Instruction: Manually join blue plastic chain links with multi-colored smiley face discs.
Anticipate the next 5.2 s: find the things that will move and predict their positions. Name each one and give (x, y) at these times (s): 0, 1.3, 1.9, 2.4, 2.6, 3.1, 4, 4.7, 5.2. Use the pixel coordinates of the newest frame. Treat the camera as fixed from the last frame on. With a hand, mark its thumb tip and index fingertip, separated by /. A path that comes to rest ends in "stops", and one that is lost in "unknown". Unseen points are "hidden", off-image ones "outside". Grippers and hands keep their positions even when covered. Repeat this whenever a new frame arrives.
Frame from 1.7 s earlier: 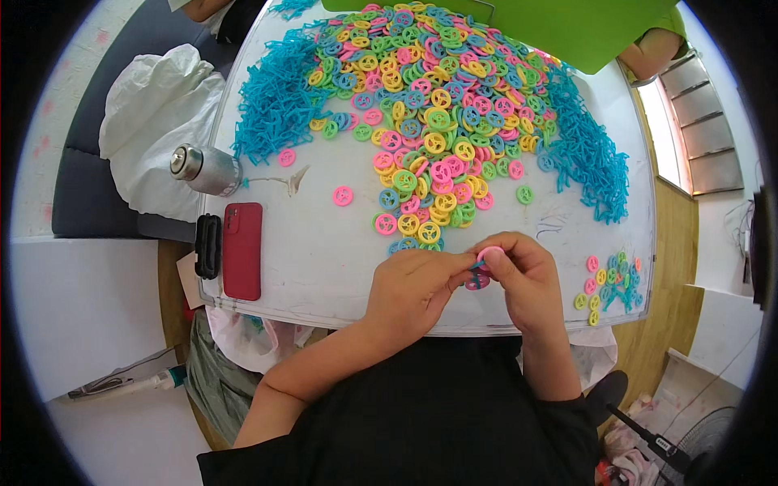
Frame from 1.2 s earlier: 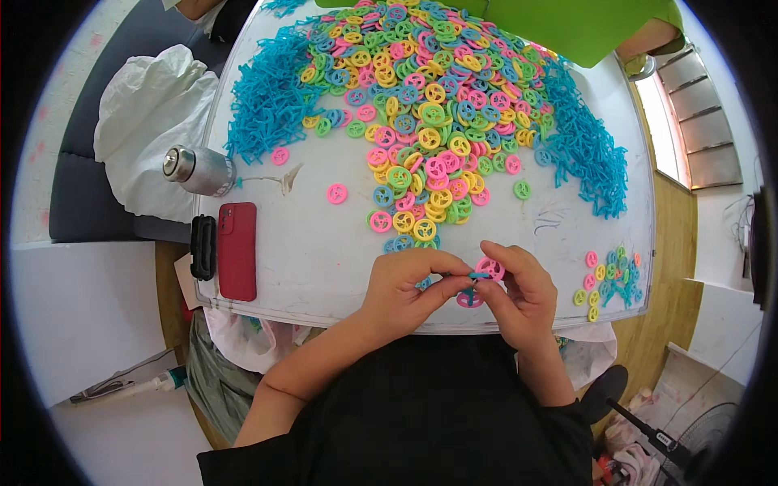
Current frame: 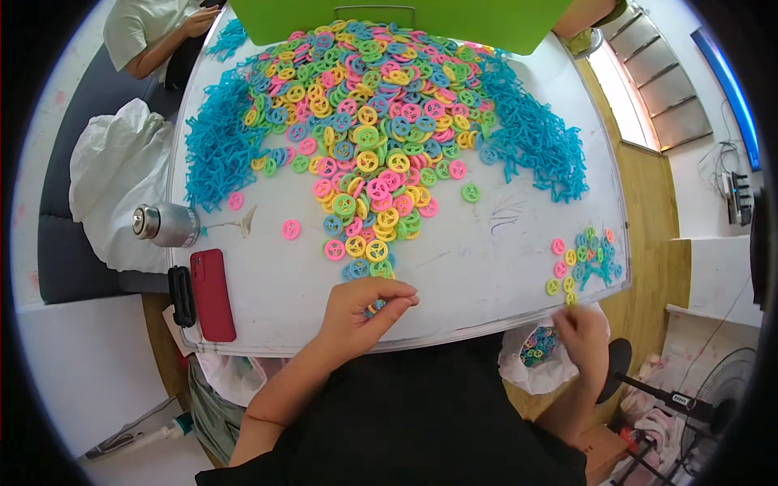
blue plastic link: hidden (407, 290) (398, 282) (418, 268) (417, 267) (410, 278) (431, 286) (415, 289) (424, 290)
green disc: (470, 193) (470, 193) (466, 195) (441, 270) (435, 265) (434, 266) (446, 276) (430, 308) (433, 300)
green disc: hidden hidden hidden hidden hidden (444, 151) (444, 151) (457, 218) (428, 274)
left hand: (400, 300)/(407, 295) (417, 300)/(418, 277) (402, 286)/(408, 272) (416, 278)/(419, 260) (417, 280)/(418, 260) (422, 287)/(409, 261) (415, 311)/(423, 297) (408, 280)/(410, 269) (415, 288)/(413, 274)
right hand: (557, 311)/(562, 309) (473, 239)/(471, 234) (475, 200)/(476, 184) (444, 271)/(435, 259) (437, 257)/(433, 257) (440, 259)/(435, 247) (455, 260)/(438, 250) (462, 226)/(458, 217) (436, 266)/(430, 265)

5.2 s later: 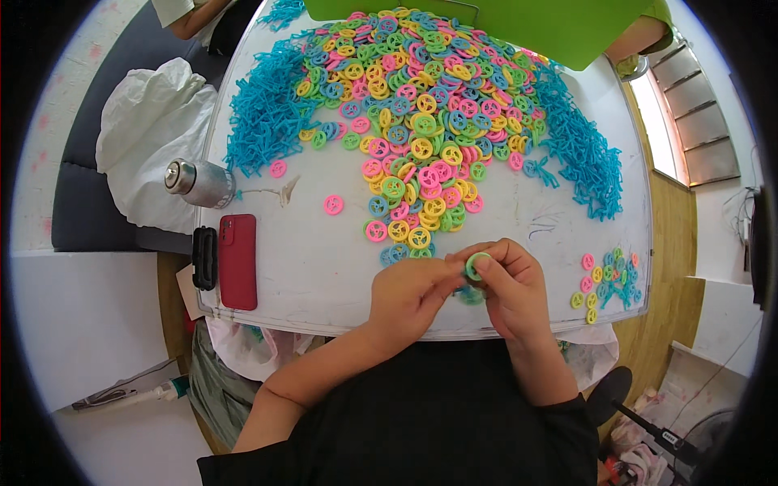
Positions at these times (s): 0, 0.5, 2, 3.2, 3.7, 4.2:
blue plastic link: (546, 171) (546, 171) hidden (458, 282) (452, 272) (467, 269)
pink disc: (474, 204) (474, 204) (474, 204) (474, 203) (484, 266) (480, 262)
left hand: (455, 279)/(456, 266) (454, 282)/(452, 270) (451, 306)/(457, 299) (450, 293)/(458, 280) (458, 276)/(462, 258) (458, 285)/(466, 270)
right hand: (480, 260)/(474, 259) (476, 274)/(476, 249) (550, 186)/(554, 178) (476, 206)/(483, 189) (486, 265)/(485, 258) (483, 257)/(481, 259)

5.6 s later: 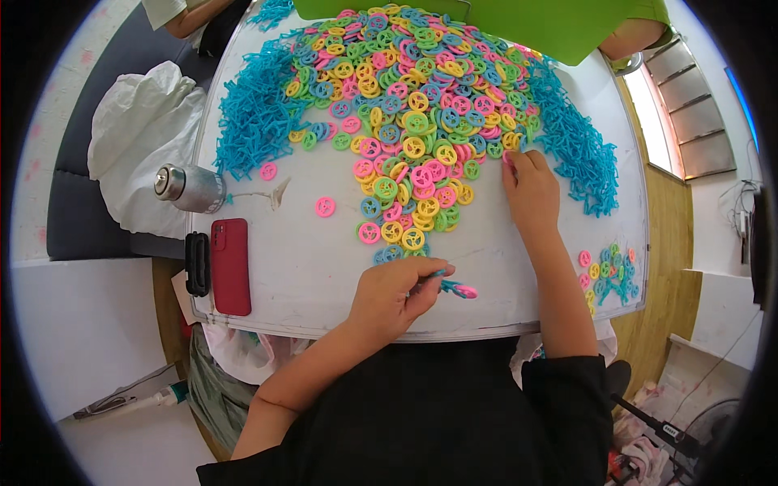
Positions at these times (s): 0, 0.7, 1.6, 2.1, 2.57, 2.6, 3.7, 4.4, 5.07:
blue plastic link: (447, 284) (455, 288) (452, 301) (472, 293) hidden hidden hidden hidden hidden
pink disc: (466, 292) (469, 307) (450, 318) hidden hidden hidden hidden hidden hidden
pink disc: (508, 158) (472, 272) (464, 281) (474, 290) (570, 360) (570, 360) hidden hidden hidden
left hand: (435, 278)/(445, 259) (447, 279)/(451, 267) (446, 291)/(444, 284) (460, 302)/(460, 288) (431, 316)/(430, 272) (427, 314)/(421, 257) (346, 197)/(329, 155) (371, 151)/(332, 117) (236, 85)/(222, 79)
right hand: (508, 165)/(512, 156) (473, 272)/(469, 266) (457, 295)/(460, 262) (475, 296)/(472, 275) (565, 361)/(572, 349) (565, 359)/(575, 346) (384, 297)/(361, 254) (376, 284)/(360, 251) (382, 262)/(363, 226)

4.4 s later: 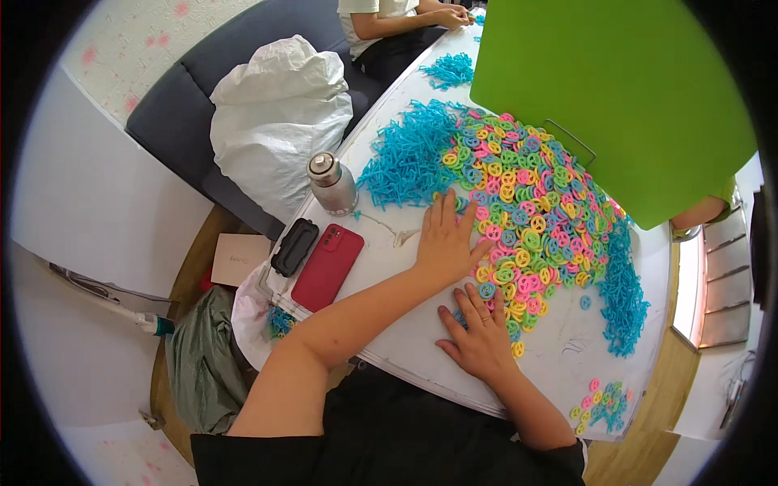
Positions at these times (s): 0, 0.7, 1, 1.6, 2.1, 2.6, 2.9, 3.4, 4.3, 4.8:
pile of blue plastic links: (410, 154) (410, 154) (420, 139) (416, 156) (428, 200) (437, 272) (442, 264) stops
left hand: (488, 241)/(475, 200) (421, 129)/(409, 114) (420, 159)/(390, 138) (433, 180)/(403, 146) (451, 253)/(426, 201) (410, 309)/(411, 282) (419, 178)/(409, 153) (439, 197)/(425, 198) (471, 199)/(476, 194) (466, 302)/(476, 294)
right hand: (442, 343)/(445, 312) (460, 329)/(464, 295) (455, 127)/(466, 113) (396, 114)/(410, 105) (392, 177)/(391, 170) (400, 254)/(382, 235) (489, 225)/(479, 202) (524, 374)/(525, 355) (533, 369)/(538, 355) (503, 378)/(517, 367)

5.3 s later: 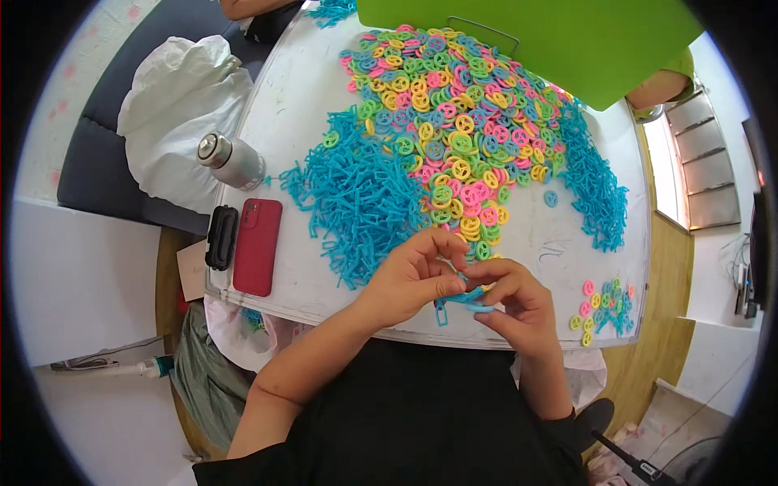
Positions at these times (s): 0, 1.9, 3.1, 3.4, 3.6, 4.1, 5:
blue disc: (481, 307) (461, 280) (430, 309) (435, 296) (442, 297) (443, 305) (446, 319)
blue plastic link: (452, 298) (438, 284) (416, 304) (423, 292) (429, 291) (436, 290) (442, 301)
blue disc: hidden hidden (439, 270) (460, 275) (449, 285) (448, 288) (453, 294)
left hand: (462, 283)/(462, 250) (450, 300)/(452, 269) (405, 303)/(418, 284) (410, 294)/(416, 274) (424, 298)/(428, 283) (428, 298)/(434, 286) (434, 308)/(435, 294)
right hand: (480, 313)/(490, 300) (466, 299)/(462, 261) (455, 281)/(446, 260) (462, 287)/(456, 270) (453, 292)/(448, 281) (452, 289)/(451, 283) (455, 298)/(459, 292)

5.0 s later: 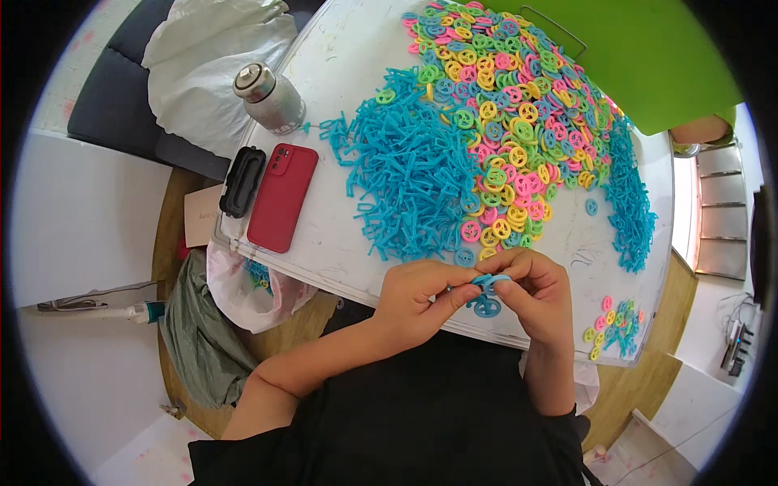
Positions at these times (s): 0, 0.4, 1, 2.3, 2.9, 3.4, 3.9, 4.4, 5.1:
blue disc: (487, 307) (480, 305) (466, 300) hidden hidden hidden hidden hidden hidden
blue disc: (464, 256) (464, 256) (464, 256) (464, 258) (481, 259) (481, 263) (481, 262) (481, 279) (455, 266)
blue plastic link: hidden hidden hidden hidden (411, 231) (464, 275) (462, 280) (460, 289) (436, 284)
left hand: (472, 294)/(476, 279) (475, 296)/(481, 280) (471, 285)/(469, 274) (409, 291)/(424, 276) (404, 238)/(413, 223) (454, 274)/(459, 259) (454, 276)/(456, 264) (454, 288)/(457, 273) (439, 275)/(435, 267)
right hand: (498, 286)/(502, 281) (491, 280)/(494, 278) (481, 290)/(492, 255) (465, 275)/(469, 250) (481, 266)/(478, 255) (483, 263)/(479, 253) (484, 258)/(485, 236) (469, 295)/(474, 254) (464, 309)/(466, 281)

